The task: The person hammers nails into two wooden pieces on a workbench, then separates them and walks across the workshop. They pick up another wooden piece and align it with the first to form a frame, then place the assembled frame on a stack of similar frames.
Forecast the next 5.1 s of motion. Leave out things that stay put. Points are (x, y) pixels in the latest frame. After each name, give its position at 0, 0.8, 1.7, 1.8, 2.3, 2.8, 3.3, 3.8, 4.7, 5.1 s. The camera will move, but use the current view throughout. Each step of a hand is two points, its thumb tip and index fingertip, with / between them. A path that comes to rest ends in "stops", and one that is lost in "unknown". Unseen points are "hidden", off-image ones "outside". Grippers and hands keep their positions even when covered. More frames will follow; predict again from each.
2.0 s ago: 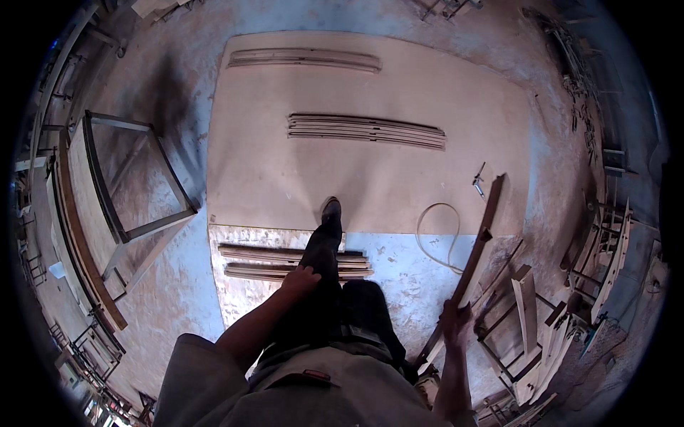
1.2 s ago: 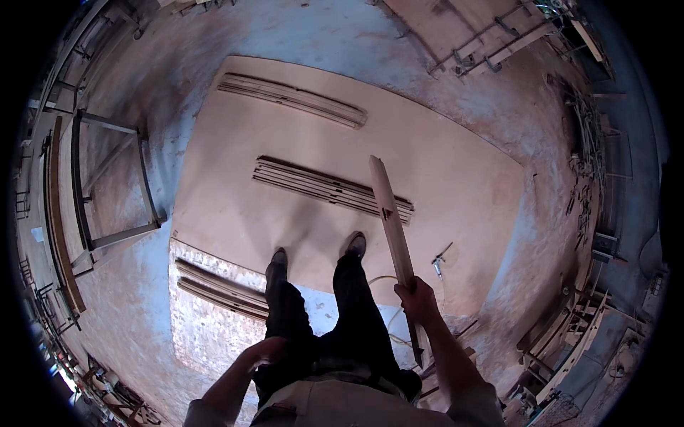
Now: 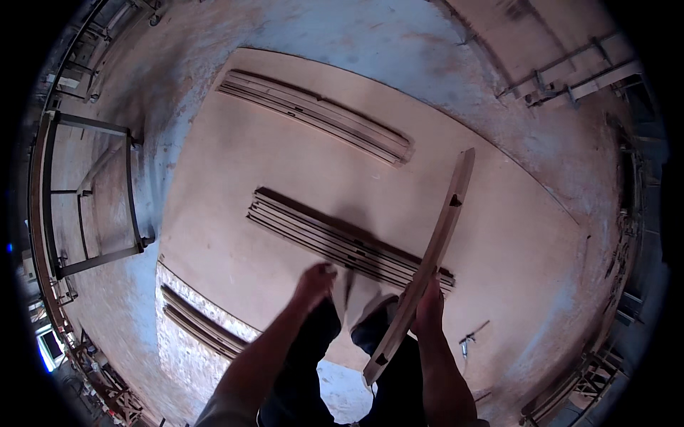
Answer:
curved wooden rail with triangular notch: (430, 267) (521, 314) (506, 272) (505, 270) (450, 236) (436, 236) (439, 241) (431, 236) (430, 230) (449, 229)
light wooden slat with tenon ends: (310, 121) (312, 128) (311, 139) (313, 139) (346, 158) (344, 159) (341, 150) (342, 150) (332, 154) (319, 161)
left hand: (334, 274)/(336, 272) (370, 170)/(374, 155) (364, 173)/(368, 164) (365, 174)/(370, 164) (393, 189)/(405, 172) (394, 191)/(404, 172) (392, 180)/(404, 159) (396, 181)/(407, 159) (393, 180)/(397, 168) (392, 201)/(397, 180)
right hand: (437, 271)/(413, 284) (521, 324)/(497, 321) (500, 288)/(475, 286) (497, 286)/(474, 284) (458, 245)/(445, 240) (447, 244)/(431, 245) (450, 252)/(433, 253) (423, 257)/(422, 250) (418, 253)/(418, 248) (432, 247)/(433, 238)

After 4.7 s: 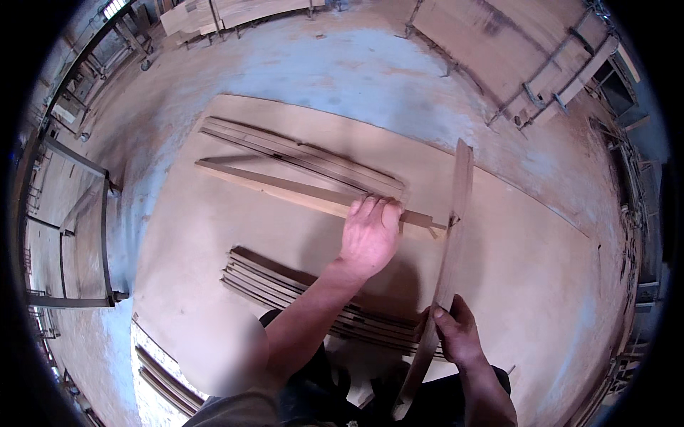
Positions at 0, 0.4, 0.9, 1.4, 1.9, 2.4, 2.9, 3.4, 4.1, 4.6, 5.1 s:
curved wooden rail with triangular notch: (446, 280) (472, 273) (463, 267) (467, 265) (478, 265) (488, 248) (490, 252) (483, 264) (485, 262) stops
light wooden slat with tenon ends: (315, 197) (298, 207) (308, 230) (311, 231) (297, 209) (261, 184) (269, 176) (314, 215) (311, 215) (290, 209) (269, 196)
left hand: (393, 222)/(397, 205) (394, 249)/(400, 220) (400, 285)/(403, 273) (312, 199)/(292, 189) (276, 187)/(276, 185) (291, 189)/(291, 179) (316, 202)/(317, 183) (271, 192)/(268, 177) (252, 203)/(249, 179) (264, 209)/(262, 177) (274, 208)/(270, 176)
right hand: (435, 310)/(433, 304) (454, 299)/(452, 288) (446, 295)/(444, 277) (446, 288)/(447, 279) (454, 293)/(457, 283) (473, 266)/(473, 268) (475, 267)/(475, 273) (472, 266)/(471, 264) (476, 265)/(474, 261) (486, 266)/(481, 262) (488, 265)/(484, 260)

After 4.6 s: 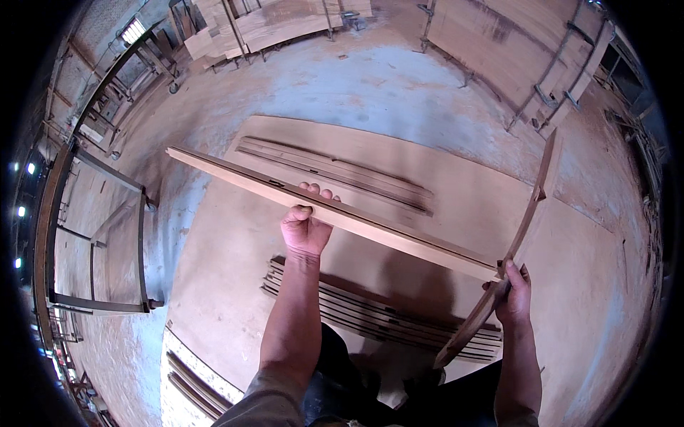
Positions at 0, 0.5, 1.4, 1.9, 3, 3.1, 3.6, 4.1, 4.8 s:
curved wooden rail with triangular notch: (512, 254) (513, 254) (505, 252) (501, 253) (500, 256) (500, 256) (498, 257) (493, 259) (486, 261)
light wooden slat with tenon ends: (331, 213) (316, 203) (331, 198) (347, 221) (345, 221) (346, 220) (349, 225) (350, 224) (356, 225)
left hand: (309, 214)/(305, 186) (317, 213)/(313, 186) (331, 197)/(327, 185) (307, 195)/(307, 180) (308, 196)/(308, 193) (307, 197)/(308, 195) (312, 199)/(312, 198) (319, 202)/(321, 199) (343, 208)/(348, 212)
right hand: (510, 260)/(506, 258) (513, 260)/(510, 257) (502, 262)/(499, 262) (491, 259)/(488, 259) (489, 264)/(487, 262) (489, 265)/(487, 262) (488, 264)/(486, 261) (483, 267)/(481, 267) (472, 273)/(474, 275)

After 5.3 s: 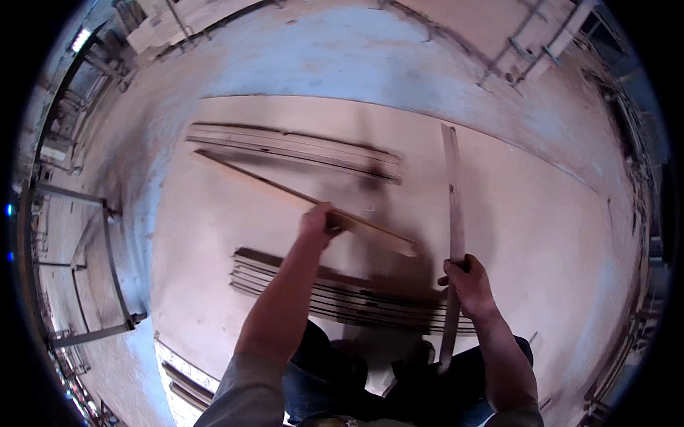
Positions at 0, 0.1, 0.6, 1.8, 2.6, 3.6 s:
curved wooden rail with triangular notch: (456, 246) (467, 248) (506, 272) (445, 387) (545, 368) outside
light wooden slat with tenon ends: (305, 203) (296, 201) (292, 187) (272, 169) stops
left hand: (328, 203)/(330, 207) (320, 202)/(320, 204) (319, 188)/(318, 190) outside outside unknown
right hand: (447, 265)/(451, 265) (455, 268)/(458, 269) (490, 296)/(486, 290) (442, 392)/(439, 402) (580, 369)/(594, 357) outside

